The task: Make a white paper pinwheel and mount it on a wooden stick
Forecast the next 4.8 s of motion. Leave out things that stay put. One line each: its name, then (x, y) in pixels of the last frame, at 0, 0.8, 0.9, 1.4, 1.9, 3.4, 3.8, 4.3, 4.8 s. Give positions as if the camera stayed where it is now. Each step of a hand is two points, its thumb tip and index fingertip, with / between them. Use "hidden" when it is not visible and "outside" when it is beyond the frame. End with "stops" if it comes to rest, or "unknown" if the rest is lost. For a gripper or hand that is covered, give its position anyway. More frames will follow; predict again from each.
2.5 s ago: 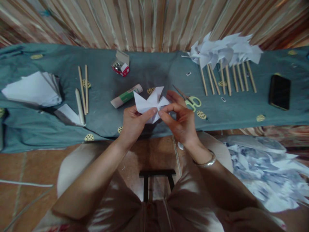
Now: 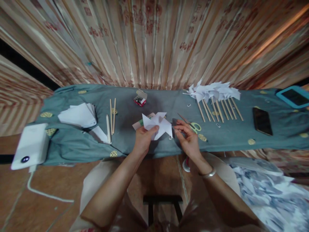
white paper pinwheel: (158, 125) (149, 126) (149, 126) (143, 123) (144, 122) (149, 120) (153, 121) (154, 119) (161, 121)
small metal thumbtack: hidden hidden hidden hidden hidden hidden (170, 113) (172, 123) (175, 122)
left hand: (160, 126)/(157, 124) (151, 126)/(150, 126) (150, 126)/(149, 125) (145, 124)/(144, 122) (145, 123)/(144, 122) (152, 123)/(148, 123) (156, 123)/(152, 123) (157, 122)/(153, 121) (163, 122)/(160, 120)
right hand: (175, 130)/(174, 129) (150, 102)/(147, 101) (146, 100)/(143, 99) (139, 100)/(138, 101) (138, 101)/(137, 102) (143, 85)/(143, 88) (170, 112)/(170, 115) (172, 123)/(173, 123) (172, 127)/(173, 127)

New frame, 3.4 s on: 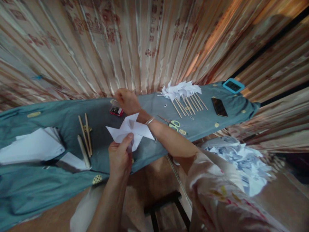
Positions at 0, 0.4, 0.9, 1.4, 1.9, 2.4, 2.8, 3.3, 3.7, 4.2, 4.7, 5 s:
white paper pinwheel: (130, 131) (135, 131) (136, 129) (143, 128) (143, 127) (145, 126) (146, 128) stops
small metal thumbtack: hidden (150, 118) (154, 128) (157, 126) (160, 124) (163, 121) (152, 132) stops
left hand: (135, 133)/(130, 134) (138, 133)/(135, 133) (139, 131)/(135, 131) (146, 129)/(142, 128) (147, 128)/(144, 127) (148, 129)/(145, 128) (150, 131)/(148, 130) (151, 132)/(149, 132) stops
right hand: (116, 96)/(117, 98) (150, 117)/(151, 120) (154, 127)/(155, 127) (156, 131)/(156, 130) (158, 132)/(154, 131) (164, 123)/(164, 123) (155, 133)/(153, 132) stops

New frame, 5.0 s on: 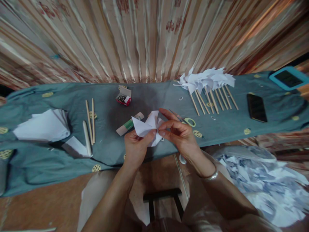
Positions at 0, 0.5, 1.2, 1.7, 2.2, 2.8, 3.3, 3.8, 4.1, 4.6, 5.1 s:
white paper pinwheel: (149, 127) (150, 127) (151, 127) (153, 128) (154, 128) (157, 127) (157, 128) (157, 129) (155, 129) stops
right hand: (159, 132)/(160, 130) (159, 132)/(160, 130) (160, 131)/(161, 131) (161, 133)/(164, 123) (160, 132)/(163, 115) (159, 131)/(163, 118) (158, 130)/(162, 118) (159, 130)/(161, 120) stops

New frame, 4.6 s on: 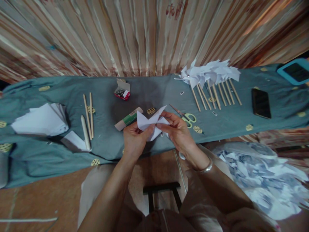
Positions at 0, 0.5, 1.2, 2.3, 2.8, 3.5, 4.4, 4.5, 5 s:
white paper pinwheel: (153, 122) (153, 123) (151, 125) (157, 127) (158, 126) (160, 135) (160, 151) (161, 152) (164, 149)
wooden stick: (91, 115) (91, 115) (91, 115) hidden (93, 117) (135, 140) (151, 143) (152, 144) (154, 143)
small metal thumbtack: (156, 125) (155, 125) (153, 127) (160, 127) (161, 126) (164, 135) hidden hidden hidden
left hand: (155, 126)/(153, 123) (155, 126)/(152, 123) (156, 127)/(152, 124) (99, 109)/(95, 97) (95, 107)/(95, 95) (143, 125)/(139, 119) (160, 142)/(159, 140) (159, 143)/(158, 140) (161, 144)/(160, 141)
right hand: (156, 125)/(159, 115) (155, 125)/(159, 116) (154, 127)/(157, 119) (161, 127)/(164, 119) (162, 126)/(163, 118) (165, 135)/(166, 123) (176, 154)/(168, 145) (177, 155)/(168, 146) (178, 155)/(169, 141)

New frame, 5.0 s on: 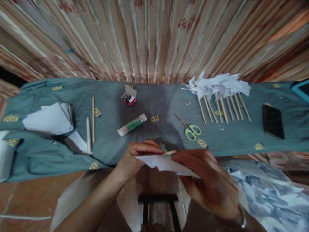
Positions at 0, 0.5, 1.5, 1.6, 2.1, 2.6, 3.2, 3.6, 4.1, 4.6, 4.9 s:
white paper pinwheel: (165, 164) (165, 161) (161, 145) (160, 145) (155, 155) (152, 156) stops
wooden stick: (155, 157) (157, 156) (153, 178) (154, 178) (156, 191) (157, 190) (158, 188) (158, 188) stops
small metal thumbtack: hidden hidden (162, 144) (162, 145) (157, 153) (154, 153) stops
left hand: (163, 159)/(162, 153) (164, 159)/(163, 156) (165, 162)/(160, 157) (165, 163)/(160, 159) (160, 172)/(156, 166) (159, 172)/(157, 167) (161, 172)/(160, 169) stops
right hand: (180, 173)/(172, 159) (181, 166)/(175, 156) (162, 145)/(165, 137) (162, 146)/(165, 137) (157, 155)/(158, 146) (156, 153)/(154, 146) stops

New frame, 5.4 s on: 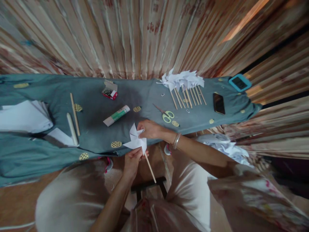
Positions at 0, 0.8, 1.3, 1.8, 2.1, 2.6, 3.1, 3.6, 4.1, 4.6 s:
white paper pinwheel: (137, 139) (138, 123) (132, 100) (136, 98) (142, 101) (152, 103) (151, 102) (150, 101) (150, 101) (157, 107)
wooden stick: (147, 159) (147, 150) (141, 122) (143, 121) (146, 124) (151, 126) (149, 124) (149, 123) (149, 123) (152, 127)
small metal thumbtack: (139, 137) (140, 121) (133, 100) (137, 98) (142, 101) (152, 103) (151, 102) (150, 101) (150, 101) (157, 107)
left hand: (147, 148)/(146, 148) (148, 135)/(146, 136) (141, 112)/(141, 113) (145, 118)/(143, 116) (149, 120)/(146, 119) (155, 122)/(152, 122) (153, 120)/(150, 120) (153, 120)/(150, 119) (152, 120)/(150, 119) (156, 125)/(154, 124)
right hand: (140, 137)/(138, 133) (144, 116)/(144, 115) (140, 131)/(141, 135) (141, 127)/(142, 131) (162, 105)/(161, 107) (164, 104)/(163, 108) (160, 107)/(162, 114) (155, 111)/(160, 117) (156, 111)/(157, 118) (169, 102)/(170, 96)

